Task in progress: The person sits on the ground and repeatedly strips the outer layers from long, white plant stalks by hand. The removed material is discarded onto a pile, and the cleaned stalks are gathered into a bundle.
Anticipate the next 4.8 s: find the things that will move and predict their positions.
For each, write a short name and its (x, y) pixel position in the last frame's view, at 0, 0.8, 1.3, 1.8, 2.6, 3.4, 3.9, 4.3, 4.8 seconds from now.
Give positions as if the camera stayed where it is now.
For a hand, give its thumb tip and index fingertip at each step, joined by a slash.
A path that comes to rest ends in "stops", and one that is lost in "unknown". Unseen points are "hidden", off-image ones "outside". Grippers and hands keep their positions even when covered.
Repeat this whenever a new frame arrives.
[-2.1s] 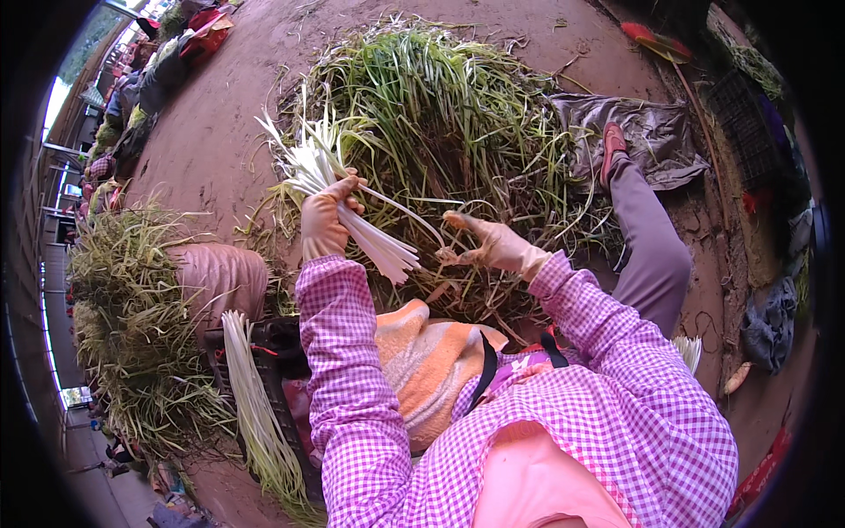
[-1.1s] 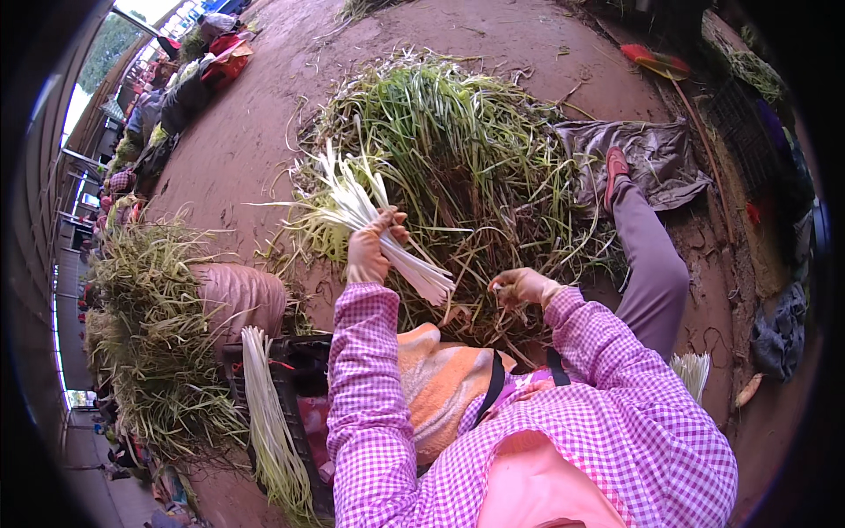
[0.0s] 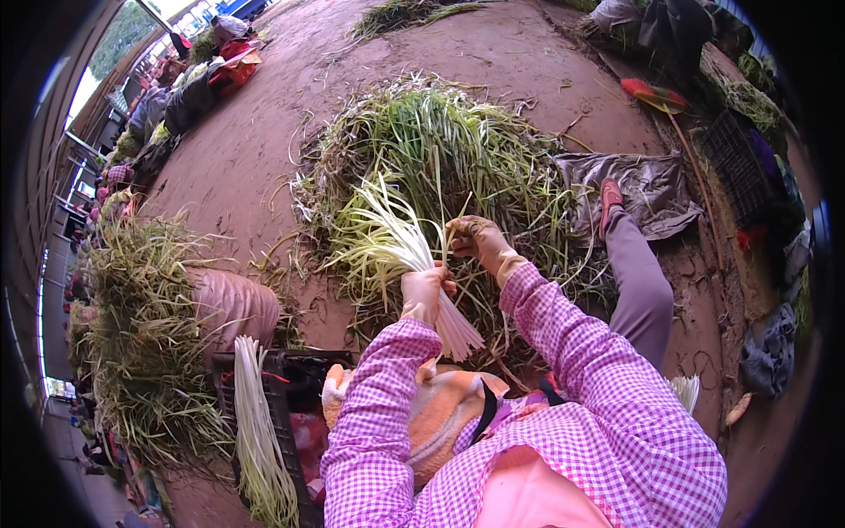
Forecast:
bundle of peeled white stalks: (425, 275) (406, 279) (361, 273) (359, 258) (384, 260) (414, 269) (394, 261) (409, 268) (367, 270)
long leafy white stalk: (442, 231) (433, 245) (404, 264) hidden hidden hidden hidden hidden hidden
long leafy white stalk: hidden hidden hidden hidden (484, 188) (445, 233) (415, 225) (439, 229) (521, 236)
left hand: (445, 269)/(443, 263) (422, 268)/(426, 266) (363, 243)/(371, 237) (355, 233)/(357, 221) (387, 230)/(396, 226) (439, 259)/(431, 249) (412, 242)/(408, 242) (432, 247)/(424, 240) (385, 268)/(384, 271)
right hand: (458, 218)/(452, 225) (522, 188)/(507, 193) (454, 320)/(445, 325) (473, 233)/(470, 233) (479, 231)/(468, 224) (452, 297)/(452, 284) (482, 306)/(486, 304) (474, 253)/(475, 248) (581, 195)/(567, 192)

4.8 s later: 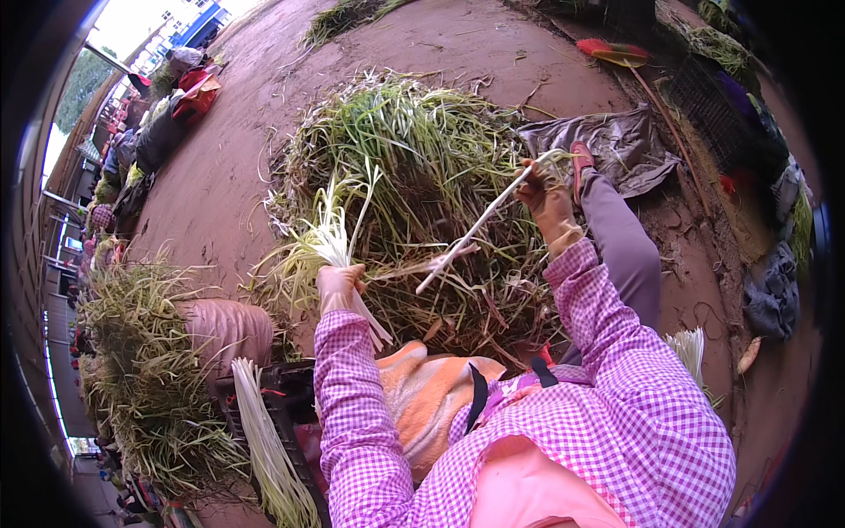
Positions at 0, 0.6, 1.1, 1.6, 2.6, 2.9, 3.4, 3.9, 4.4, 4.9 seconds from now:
bundle of peeled white stalks: (342, 275) (388, 272) (354, 269) (374, 275) (324, 287) (298, 277) (329, 260) (364, 261) (386, 261) (378, 267)
long leafy white stalk: (486, 215) (400, 231) (388, 274) (380, 228) (392, 262) hidden hidden hidden hidden hidden
long leafy white stalk: hidden hidden hidden hidden hidden hidden (435, 188) (419, 210) (414, 250) (418, 255)
left hand: (359, 270)/(358, 273) (400, 251)/(406, 250) (359, 246)/(365, 245) (384, 260)/(391, 253) (344, 295)/(347, 288) (276, 253)/(284, 232) (326, 243)/(321, 224) (368, 234)/(373, 229) (403, 246)/(399, 244) (392, 247)/(391, 249)
right hand: (540, 163)/(526, 163) (418, 285)/(414, 294) (508, 302)/(506, 301) (406, 311)/(401, 306) (491, 205)/(484, 206) (456, 227)/(457, 224) (449, 220)/(447, 209) (446, 267)/(443, 252) (458, 297)/(442, 281) (423, 269)/(430, 267)

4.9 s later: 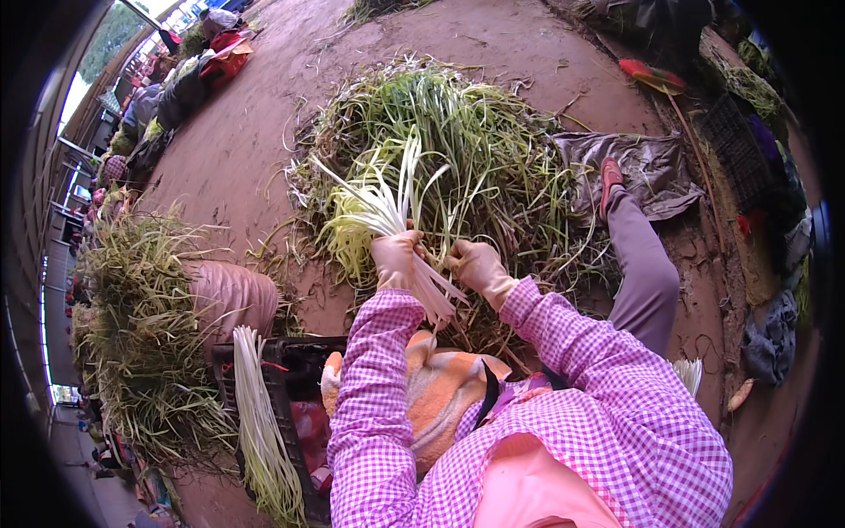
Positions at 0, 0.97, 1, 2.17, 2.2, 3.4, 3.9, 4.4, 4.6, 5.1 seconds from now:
bundle of peeled white stalks: (403, 251) (372, 241) (373, 240) (334, 242) (336, 244) (358, 259) (370, 255) (374, 244) (404, 257) (405, 264)
long leafy white stalk: (445, 244) (412, 247) (413, 247) (382, 239) (380, 239) (429, 248) hidden hidden hidden hidden
long leafy white stalk: hidden hidden hidden hidden hidden hidden (468, 267) (460, 216) (453, 235) (448, 232)
left hand: (420, 232)/(419, 234) (389, 223)/(389, 221) (389, 223)/(389, 221) (323, 214)/(328, 199) (329, 215)/(335, 202) (379, 256)/(381, 253) (371, 228)/(379, 215) (381, 216)/(389, 210) (424, 236)/(421, 233) (430, 251)/(427, 252)
right hand: (448, 259)/(454, 258) (460, 278)/(458, 277) (464, 278)/(463, 278) (531, 292)/(529, 291) (531, 288)/(529, 287) (578, 206)/(571, 201) (478, 269)/(474, 278) (459, 255)/(452, 250) (453, 272)/(449, 266) (511, 199)/(499, 200)

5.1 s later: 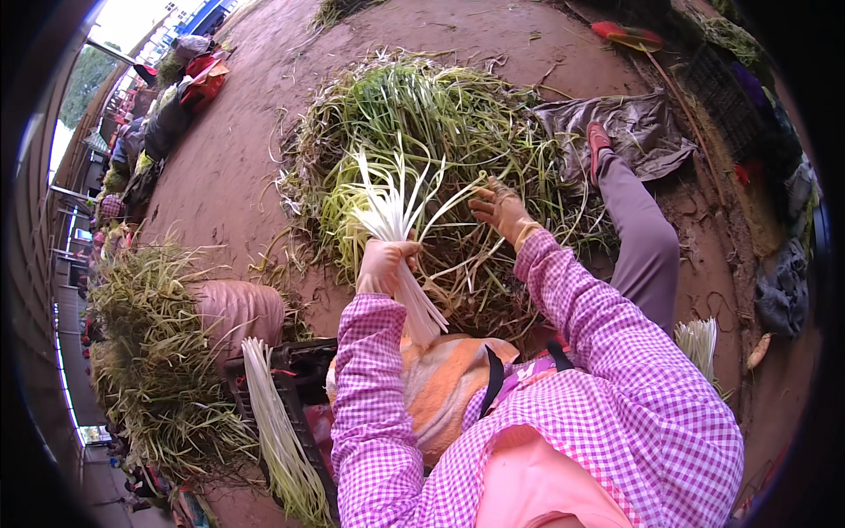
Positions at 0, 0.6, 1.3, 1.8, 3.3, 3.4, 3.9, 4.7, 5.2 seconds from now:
bundle of peeled white stalks: (395, 256) (390, 254) (409, 246) (390, 246) (338, 247) (361, 247) (382, 245) (400, 251) (346, 248)
long leafy white stalk: (434, 219) (440, 242) (438, 196) (418, 247) hidden hidden hidden hidden hidden
long leafy white stalk: hidden hidden hidden hidden (526, 234) (516, 241) (458, 212) (420, 240) (390, 254)
left hand: (417, 240)/(415, 241) (407, 251)/(403, 252) (432, 231)/(431, 233) (409, 224)/(409, 221) (330, 219)/(331, 207) (359, 219)/(364, 206) (393, 219)/(395, 215) (419, 236)/(419, 240) (358, 226)/(357, 228)
right hand: (495, 177)/(484, 180) (481, 193)/(473, 200) (436, 204)/(431, 213) (441, 268)/(439, 278) (525, 235)/(518, 245) (514, 253)/(510, 259) (460, 248)/(458, 246) (437, 244)/(433, 251) (532, 319)/(533, 314)

